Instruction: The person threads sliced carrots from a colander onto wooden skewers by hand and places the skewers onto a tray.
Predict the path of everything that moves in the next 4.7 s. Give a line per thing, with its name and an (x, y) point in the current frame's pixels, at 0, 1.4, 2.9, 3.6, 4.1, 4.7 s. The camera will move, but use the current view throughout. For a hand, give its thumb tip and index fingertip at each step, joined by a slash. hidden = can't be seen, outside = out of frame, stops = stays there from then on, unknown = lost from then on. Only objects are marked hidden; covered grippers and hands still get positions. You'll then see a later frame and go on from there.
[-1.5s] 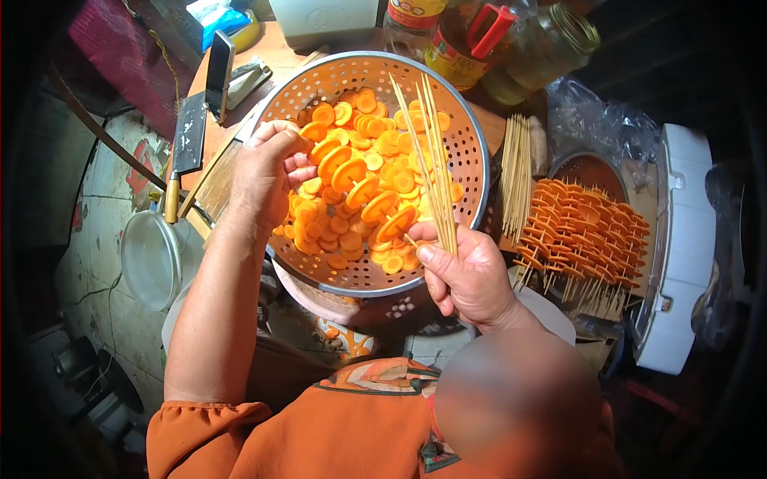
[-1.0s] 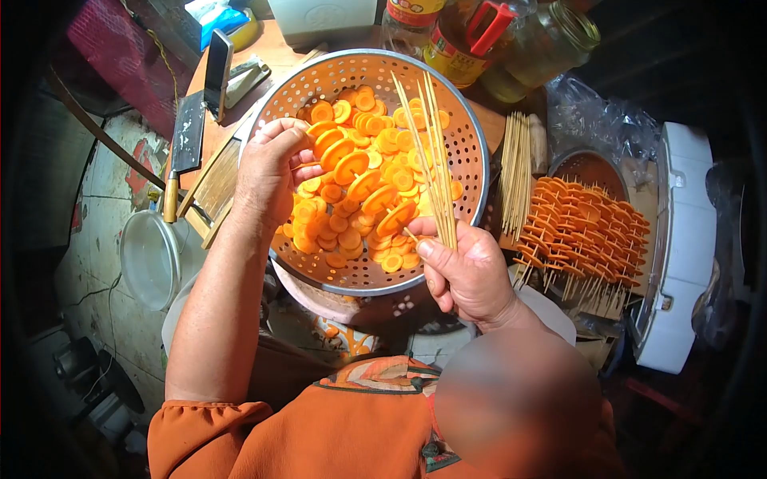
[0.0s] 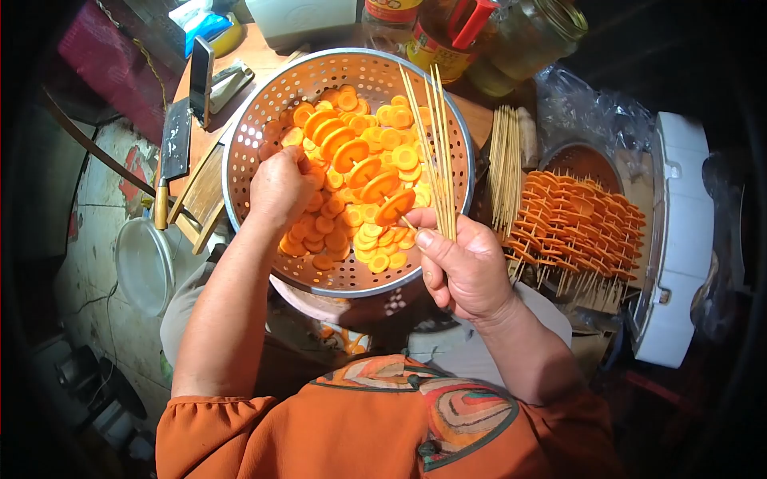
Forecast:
bundle of wooden skewers: (439, 162) (423, 148) (441, 153) (433, 154) (421, 157) (416, 159)
wooden skewer with carrot slices: (366, 170) (340, 159) (359, 166) (356, 168) (342, 178) (337, 175)
left hand: (311, 176)/(299, 168) (278, 149)/(275, 141) (341, 221)/(335, 214) (330, 231)/(329, 221) (312, 186)/(313, 183) (268, 127)/(265, 123)

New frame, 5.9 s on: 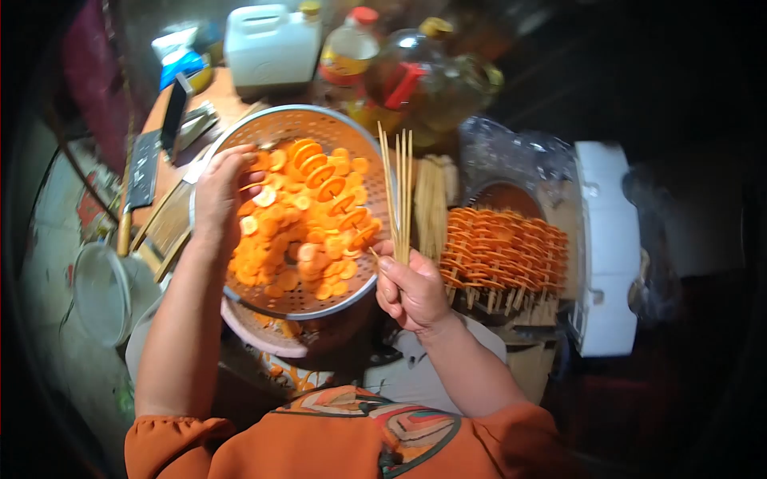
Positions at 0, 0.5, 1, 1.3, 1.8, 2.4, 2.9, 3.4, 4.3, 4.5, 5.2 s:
bundle of wooden skewers: (399, 201) (558, 270) (541, 274) (536, 275) (645, 259) (633, 193) (640, 203) (328, 194) (351, 185) (357, 185) (351, 181)
wooden skewer with carrot slices: (337, 201) (532, 241) (522, 260) (518, 260) hidden hidden hidden hidden hidden hidden hidden
wooden skewer with carrot slices: hidden hidden hidden hidden hidden hidden hidden (305, 226) (281, 207) (292, 209) (298, 190)
round carrot slice: hidden hidden hidden hidden hidden hidden hidden (272, 176) (227, 161) (243, 162) (334, 228)
left hand: (246, 156)/(254, 150) (283, 185)/(286, 175) (287, 188)/(291, 178) (287, 182)/(292, 173) (256, 155)/(260, 145) (265, 219)/(260, 212) (264, 225)/(257, 218) (266, 179)/(262, 175) (225, 167)/(220, 162) (242, 174)/(236, 167) (325, 238)/(322, 224)
right hand: (387, 259)/(374, 250) (534, 287)/(528, 275) (516, 298)/(516, 290) (517, 298)/(513, 295) (607, 310)/(580, 319) (670, 344)/(642, 382) (671, 363)/(641, 396) (348, 248)/(330, 265) (345, 249)/(337, 257) (347, 248)/(339, 255) (347, 237)/(340, 236)

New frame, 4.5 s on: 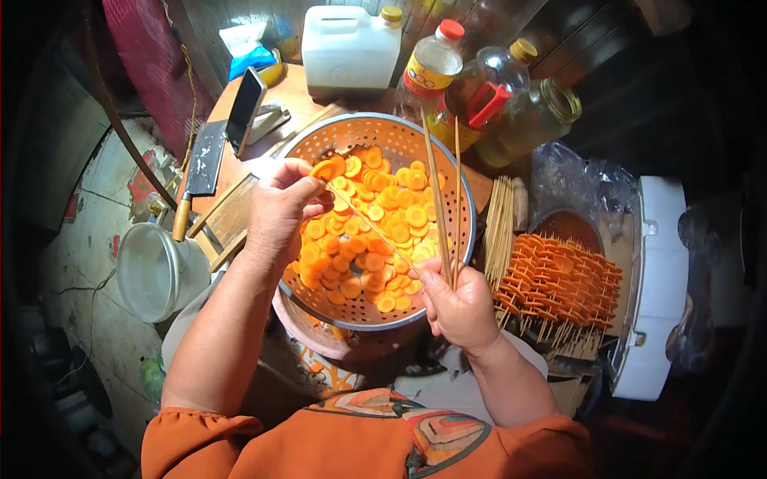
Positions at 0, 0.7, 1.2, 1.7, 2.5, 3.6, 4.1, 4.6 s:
bundle of wooden skewers: (442, 210) (435, 204) (443, 201) (428, 212) (417, 215) (455, 195) (434, 208) (420, 213)
wooden skewer with carrot slices: (373, 226) (379, 207) (392, 203) (378, 222) (364, 223) (409, 199) (385, 217) (369, 222)
round carrot slice: (324, 171) (413, 250) (425, 247) (418, 262) (411, 269) (433, 240) (419, 257) (411, 267)
round carrot slice: hidden hidden hidden hidden (311, 162) (423, 225) (407, 242) (399, 252)
round carrot slice: hidden hidden hidden hidden hidden hidden (326, 209) (316, 162)
left hand: (322, 183)/(316, 176) (403, 259)/(401, 245) (357, 285)/(357, 278) (346, 217)/(339, 213) (308, 167)/(304, 162) (330, 202)/(333, 186) (315, 210)/(312, 204) (311, 168)/(307, 162)
right hand: (426, 272)/(415, 278) (425, 260)/(417, 257) (436, 259)/(428, 259) (431, 273)/(423, 272) (423, 283)/(416, 278) (440, 255)/(433, 258) (432, 269)/(424, 273) (425, 278)/(417, 280)

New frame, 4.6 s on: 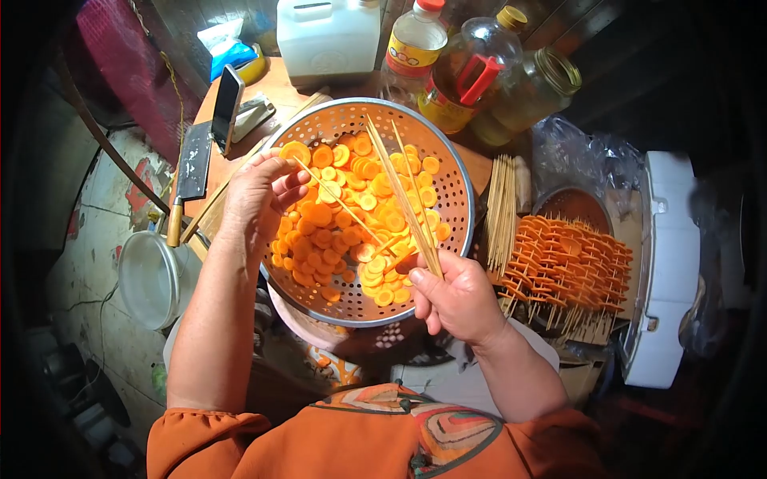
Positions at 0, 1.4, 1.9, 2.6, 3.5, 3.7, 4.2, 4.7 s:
bundle of wooden skewers: (407, 201) (451, 179) (444, 180) hidden (439, 186) (435, 185) (447, 180) (434, 190)
wooden skewer with carrot slices: (352, 214) (396, 181) (387, 189) hidden (379, 194) (377, 193) (390, 183) (377, 201)
round carrot slice: (401, 260) (427, 228) (422, 236) hidden (420, 243) (417, 243) (424, 233) (418, 246)
round carrot slice: (387, 244) (416, 209) (410, 218) hidden hidden hidden hidden hidden
round carrot slice: (295, 154) (405, 194) (399, 203) hidden hidden hidden hidden hidden
round carrot slice: hidden hidden hidden (297, 148) (384, 195) (382, 194) (390, 183) hidden
left hand: (290, 161)/(286, 155) (349, 191)/(349, 173) (326, 197)/(319, 191) (298, 155)/(291, 151) (375, 204)/(369, 195) (373, 204)/(367, 196) (303, 183)/(308, 168) (323, 197)/(315, 196)
right hand: (417, 272)/(409, 273) (438, 245)/(429, 251) (438, 249)/(431, 258) unknown

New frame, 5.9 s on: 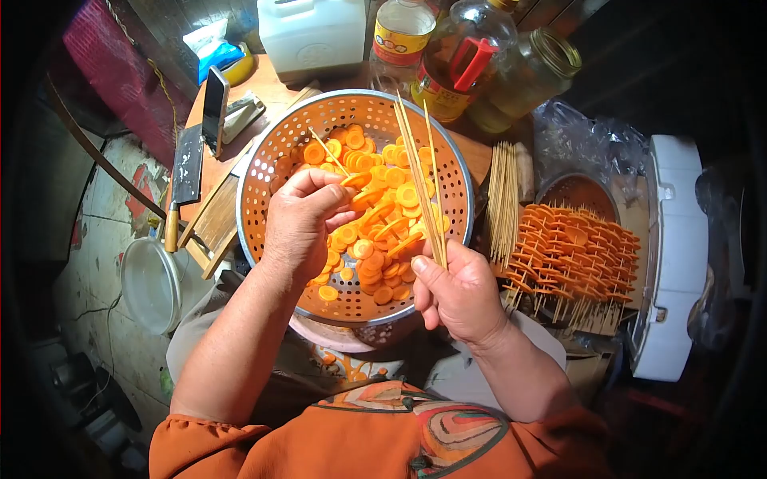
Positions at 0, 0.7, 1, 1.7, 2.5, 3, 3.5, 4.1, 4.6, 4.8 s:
bundle of wooden skewers: (423, 186) (436, 178) (424, 183) (428, 186) (408, 193) (405, 193) (414, 189) (423, 183) stops
wooden skewer with carrot slices: (366, 200) (373, 186) (362, 196) (365, 198) (347, 212) (345, 213) (357, 195) (362, 192) (367, 194) (364, 198)
round carrot slice: hidden hidden hidden hidden (285, 151) (283, 149) (340, 173) (347, 168) (351, 171) (343, 174)
left hand: (341, 182)/(337, 178) (306, 229)/(308, 228) (308, 246)/(316, 235) (329, 248)/(326, 237) (280, 157)/(276, 151) (278, 154)/(274, 148) (323, 177)/(324, 172) (293, 211)/(293, 201) (320, 188)/(315, 184) (303, 267)/(298, 256)

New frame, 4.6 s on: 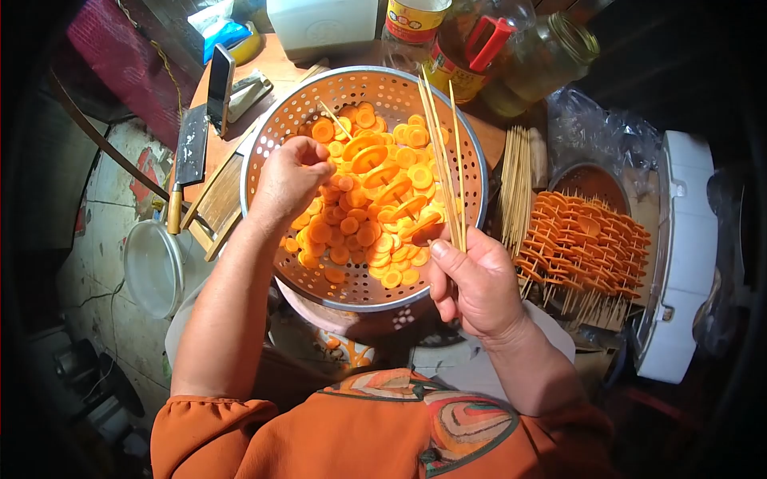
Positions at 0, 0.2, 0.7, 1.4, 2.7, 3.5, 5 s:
bundle of wooden skewers: (445, 165) (439, 165) (435, 169) (422, 172) (427, 167) (439, 163) (426, 169)
wooden skewer with carrot slices: (379, 171) (375, 174) (372, 181) (362, 192) (362, 181) (375, 176) (361, 181)
round carrot slice: (423, 226) (420, 228) (416, 231) (409, 239) (410, 233) (420, 228) (410, 235)
round carrot slice: hidden hidden hidden (297, 124) (335, 141) (345, 138) hidden
left hand: (328, 166)/(323, 162) (309, 248)/(304, 237) (307, 227)/(302, 217) (294, 131)/(290, 125) (317, 144)/(318, 144) (317, 201)/(311, 196) (306, 136)/(308, 135)
right hand: (440, 244)/(432, 251) (439, 243)/(433, 255) (435, 246)/(428, 256) (426, 255)/(418, 256) (428, 248)/(419, 254) (437, 246)/(429, 251) (426, 251)/(417, 253)

